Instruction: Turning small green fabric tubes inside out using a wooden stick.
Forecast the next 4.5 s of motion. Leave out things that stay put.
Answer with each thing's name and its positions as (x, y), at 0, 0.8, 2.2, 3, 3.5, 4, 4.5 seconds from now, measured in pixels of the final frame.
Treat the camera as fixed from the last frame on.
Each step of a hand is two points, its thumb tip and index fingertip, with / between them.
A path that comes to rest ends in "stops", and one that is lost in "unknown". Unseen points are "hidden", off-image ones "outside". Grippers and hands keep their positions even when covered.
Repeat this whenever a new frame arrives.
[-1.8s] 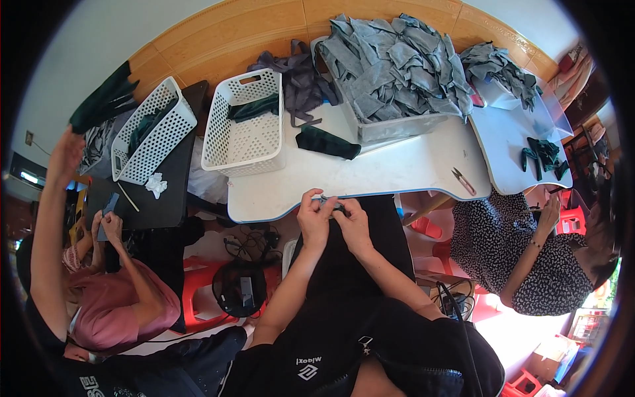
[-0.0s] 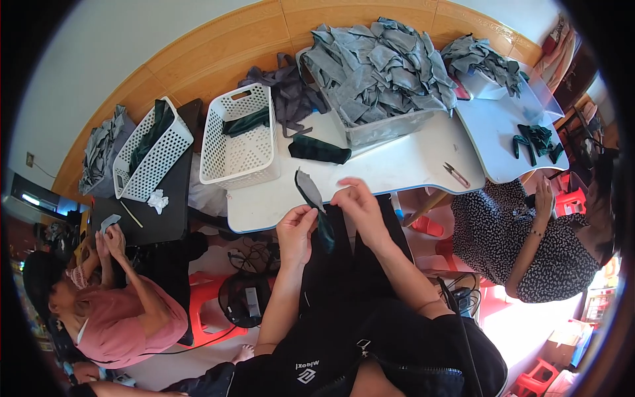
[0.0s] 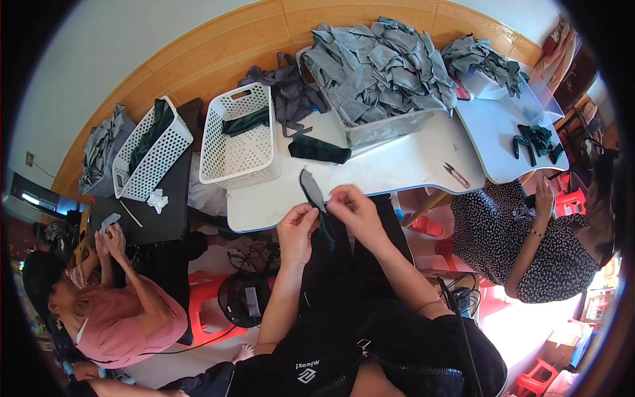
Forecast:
green fabric tube with gray reverse: (319, 206) (331, 218) (332, 206) (352, 208) (340, 209) (339, 218) (338, 208)
left hand: (315, 213)/(313, 209) (314, 211)/(321, 213) (329, 222)/(337, 218) (345, 210)/(350, 212) (333, 202)/(333, 206) (332, 220)/(332, 208) (325, 206)/(323, 199)
right hand: (330, 204)/(331, 191) (333, 217)/(333, 211) (331, 218)/(329, 208) (350, 209)/(347, 198) (337, 214)/(336, 211) (360, 205)/(344, 217) (347, 223)/(344, 212)

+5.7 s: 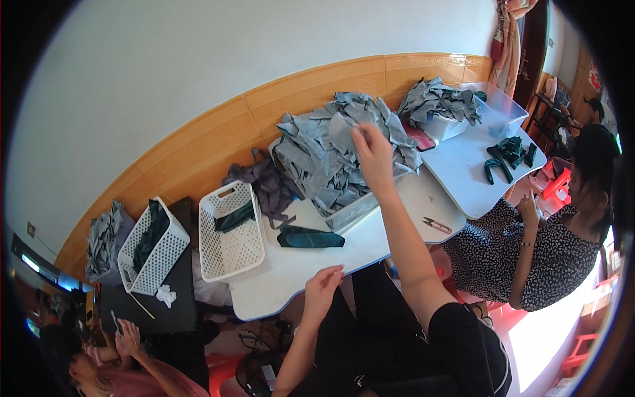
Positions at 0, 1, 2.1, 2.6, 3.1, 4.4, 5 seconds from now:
green fabric tube with gray reverse: (342, 132) (327, 284) (330, 286) (329, 291) (325, 290) (323, 285) (323, 305)
left hand: (335, 272)/(340, 264) (308, 280)/(311, 272) (317, 291)/(310, 285) (323, 295)/(326, 294) (315, 291)/(317, 290) (326, 290)/(325, 287) (326, 291)/(327, 288)
right hand: (356, 136)/(354, 136) (332, 288)/(327, 285) (331, 292)/(332, 291) (331, 297)/(336, 296) (333, 290)/(327, 287) (331, 288)/(328, 280) (336, 295)/(333, 310)

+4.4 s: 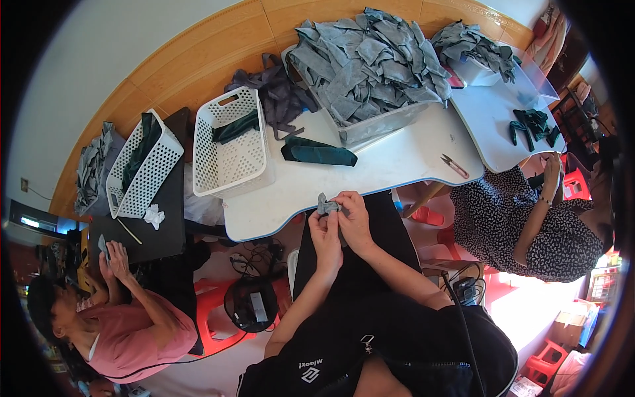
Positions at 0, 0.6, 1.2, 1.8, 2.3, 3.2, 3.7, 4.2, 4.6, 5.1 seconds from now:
green fabric tube with gray reverse: (327, 206) (327, 230) (316, 222) (345, 208) (337, 209) (330, 211) (323, 208) (335, 208) (329, 229) (326, 226)
left hand: (331, 213)/(330, 209) (331, 214)/(332, 210) (299, 203)/(298, 198) (329, 220)/(328, 205) (329, 213)/(330, 211) (323, 206)/(331, 214) (316, 206)/(328, 211) (334, 207)/(336, 213) (329, 206)/(322, 212) (312, 219)/(310, 208)
right hand: (336, 212)/(334, 202) (343, 219)/(337, 236) (373, 238)/(351, 214) (358, 195)/(343, 180) (332, 219)/(339, 211) (337, 216)/(336, 209) (334, 219)/(336, 213) (337, 216)/(337, 207) (328, 236)/(329, 239) (344, 215)/(323, 230)

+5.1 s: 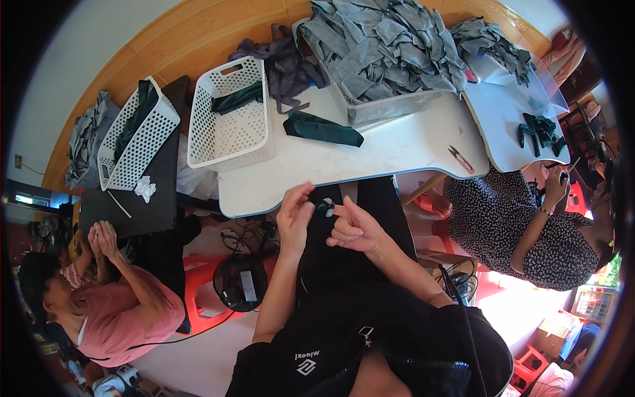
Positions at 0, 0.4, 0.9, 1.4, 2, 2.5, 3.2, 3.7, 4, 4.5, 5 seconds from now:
green fabric tube with gray reverse: (326, 206) (350, 201) (346, 209) (342, 193) (320, 135) stops
green fabric tube with gray reverse: hidden hidden hidden hidden hidden hidden (399, 34) (330, 174) (338, 194) (347, 188) (348, 196)
left hand: (312, 198)/(311, 186) (312, 202)/(314, 197) (332, 209)/(333, 201) (311, 191)/(311, 186) (328, 187)/(310, 162) (338, 215)/(334, 199) (344, 196)/(350, 185) (340, 178)/(348, 167) (346, 197)/(351, 178) (333, 192)/(329, 182) (340, 203)/(340, 199)
right hand: (346, 196)/(324, 211) (374, 191)/(350, 204) (370, 202)/(352, 212) (374, 194)/(370, 207) (396, 75)/(400, 65) (380, 32)/(385, 26) (404, 48)/(408, 46) (359, 191)/(358, 177) (351, 194)/(344, 193) (349, 196)/(348, 197) (346, 197)/(344, 201)

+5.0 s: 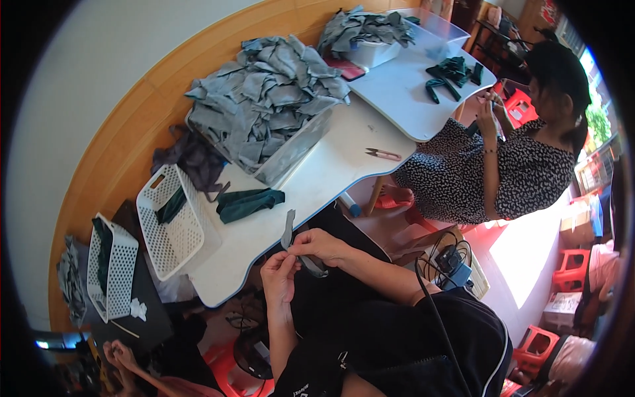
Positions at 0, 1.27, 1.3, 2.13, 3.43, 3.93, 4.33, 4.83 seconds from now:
green fabric tube with gray reverse: (293, 248) (297, 259) (296, 258) (302, 260) (289, 261) (275, 250) (303, 242) (290, 248)
left hand: (290, 257)/(288, 253) (277, 245)/(283, 241) (278, 246)/(285, 242) (291, 253)/(302, 252) (280, 262)/(273, 253) (249, 256)/(245, 252) (296, 259)/(292, 249) (291, 253)/(290, 249)
right hand: (290, 250)/(291, 254) (298, 253)/(294, 246) (297, 253)/(294, 246) (300, 254)/(293, 247) (310, 243)/(292, 261) (310, 246)/(297, 226) (306, 231)/(293, 217) (295, 257)/(299, 247)

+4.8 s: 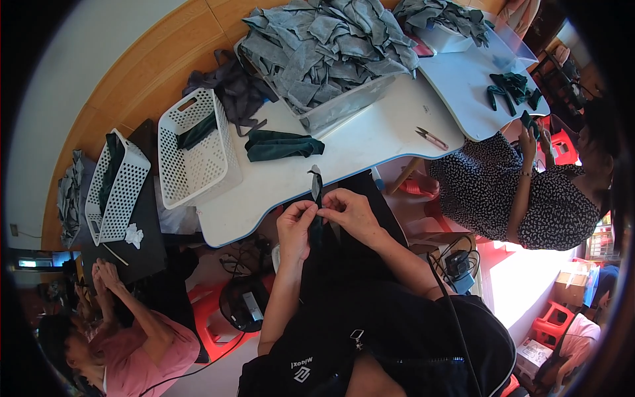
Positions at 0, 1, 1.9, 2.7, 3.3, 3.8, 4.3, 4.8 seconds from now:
green fabric tube with gray reverse: (316, 203) (319, 211) (314, 208) (321, 232) (325, 229) (317, 226) (317, 207) (294, 216)
left hand: (316, 209)/(315, 205) (325, 210)/(330, 210) (317, 206)/(320, 203) (320, 212)/(320, 207) (313, 234)/(312, 225) (298, 218)/(298, 218) (289, 204)/(317, 190) (287, 213)/(292, 204)
right hand: (320, 215)/(326, 204) (329, 211)/(330, 200) (326, 210)/(322, 203) (328, 228)/(340, 238) (348, 215)/(339, 237) (334, 238)/(328, 236) (329, 218)/(323, 219) (349, 135)/(346, 128)

